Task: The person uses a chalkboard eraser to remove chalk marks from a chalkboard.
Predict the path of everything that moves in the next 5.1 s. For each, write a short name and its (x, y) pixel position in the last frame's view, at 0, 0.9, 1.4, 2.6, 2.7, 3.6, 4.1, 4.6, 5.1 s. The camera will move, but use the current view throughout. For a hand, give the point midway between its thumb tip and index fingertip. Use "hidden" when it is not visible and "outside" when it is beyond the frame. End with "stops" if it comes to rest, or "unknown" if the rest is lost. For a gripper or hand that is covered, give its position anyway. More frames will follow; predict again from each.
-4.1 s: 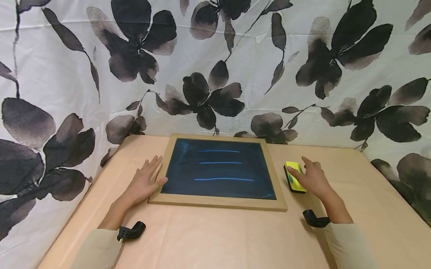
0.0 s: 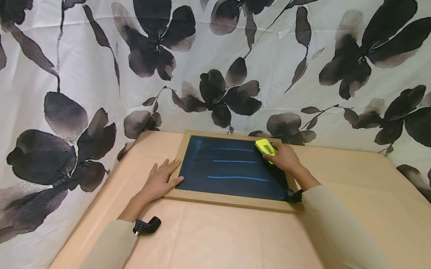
yellow chalkboard eraser: (267, 151) (262, 149) (259, 149) (238, 146) (236, 146) (221, 145) (220, 146) (226, 147) (245, 148)
right hand: (275, 150) (271, 150) (267, 148) (245, 145) (243, 145) (228, 145) (227, 145) (233, 147) (253, 148)

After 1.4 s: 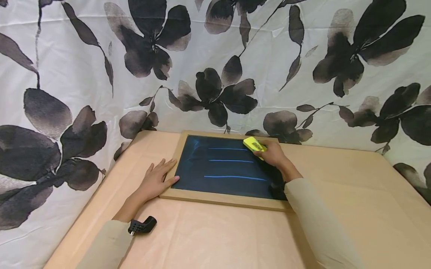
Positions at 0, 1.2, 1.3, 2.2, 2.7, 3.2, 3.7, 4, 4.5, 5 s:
yellow chalkboard eraser: (255, 147) (234, 145) (233, 144) (218, 144) (216, 144) (222, 146) (242, 146) (255, 148) (257, 148) (245, 146)
right hand: (263, 147) (241, 144) (240, 144) (225, 143) (224, 144) (230, 146) (250, 146) (263, 148) (263, 147) (251, 145)

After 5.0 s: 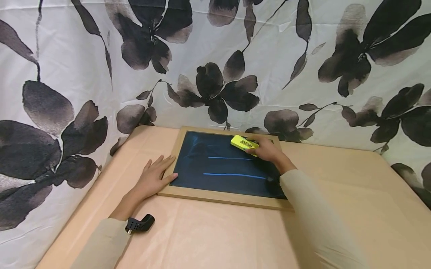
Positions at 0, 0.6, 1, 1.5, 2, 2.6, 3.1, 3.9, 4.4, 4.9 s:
yellow chalkboard eraser: (245, 145) (226, 143) (218, 143) (223, 145) (246, 144) (264, 150) (264, 151) (260, 151) (251, 150) (239, 149)
right hand: (251, 144) (233, 143) (225, 143) (231, 145) (252, 144) (268, 148) (268, 148) (265, 148) (255, 147) (243, 146)

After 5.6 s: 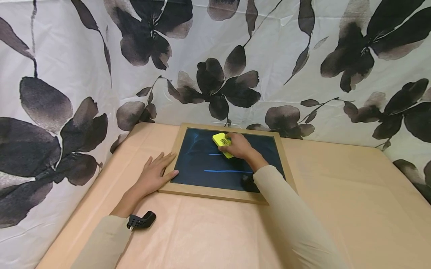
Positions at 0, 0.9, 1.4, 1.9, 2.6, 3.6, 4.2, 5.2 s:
yellow chalkboard eraser: (224, 145) (216, 146) (215, 148) (217, 151) (237, 152) (266, 153) (261, 153) (235, 151)
right hand: (228, 141) (219, 144) (217, 147) (220, 149) (240, 151) (270, 151) (264, 150) (238, 148)

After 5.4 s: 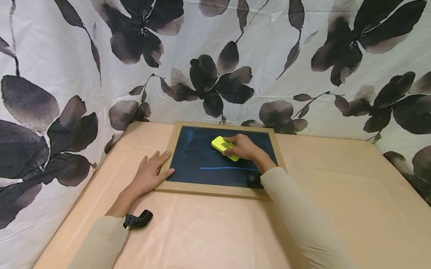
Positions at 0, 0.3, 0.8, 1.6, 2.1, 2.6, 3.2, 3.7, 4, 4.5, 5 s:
yellow chalkboard eraser: (226, 148) (219, 149) (212, 153) (252, 157) (262, 160) (264, 158) (263, 159) (264, 160) (264, 160) (263, 161) (255, 163)
right hand: (228, 146) (220, 146) (214, 151) (255, 154) (267, 158) (268, 156) (266, 157) (268, 157) (268, 158) (267, 160) (259, 161)

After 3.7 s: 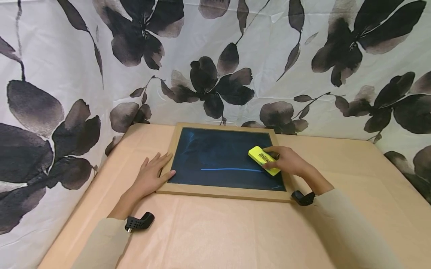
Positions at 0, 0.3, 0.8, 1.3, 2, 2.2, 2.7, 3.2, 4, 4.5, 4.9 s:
yellow chalkboard eraser: (265, 161) (265, 161) (264, 162) (256, 164) (230, 164) (222, 164) (205, 165) (209, 166) (256, 164) (268, 163) (265, 163)
right hand: (268, 159) (269, 159) (268, 161) (260, 162) (233, 162) (225, 162) (208, 163) (214, 165) (260, 163) (272, 161) (270, 161)

